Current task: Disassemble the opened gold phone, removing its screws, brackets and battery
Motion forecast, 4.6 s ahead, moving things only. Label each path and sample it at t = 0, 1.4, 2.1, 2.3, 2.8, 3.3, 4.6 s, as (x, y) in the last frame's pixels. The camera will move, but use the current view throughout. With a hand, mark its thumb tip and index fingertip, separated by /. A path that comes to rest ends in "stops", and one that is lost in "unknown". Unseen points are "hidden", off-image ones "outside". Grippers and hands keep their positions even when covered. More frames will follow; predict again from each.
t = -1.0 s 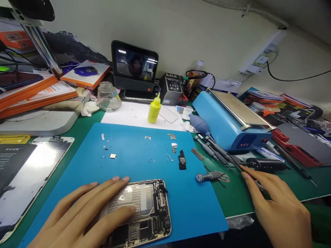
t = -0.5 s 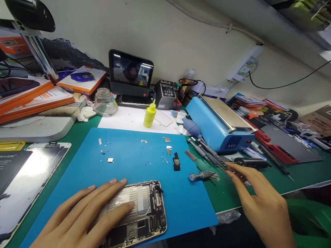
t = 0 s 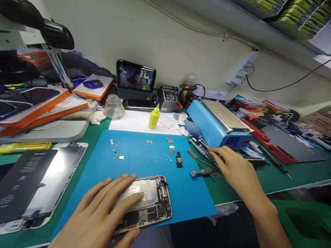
dark gray precision screwdriver: (208, 148) (189, 166) (189, 172) (182, 169) (180, 168) (172, 167) (171, 169)
right hand: (208, 155)/(211, 151) (183, 164)/(196, 148) (176, 171)/(186, 158) (170, 171)/(176, 156) (168, 172)/(175, 156) (165, 176)/(169, 154) (168, 173)/(170, 155)

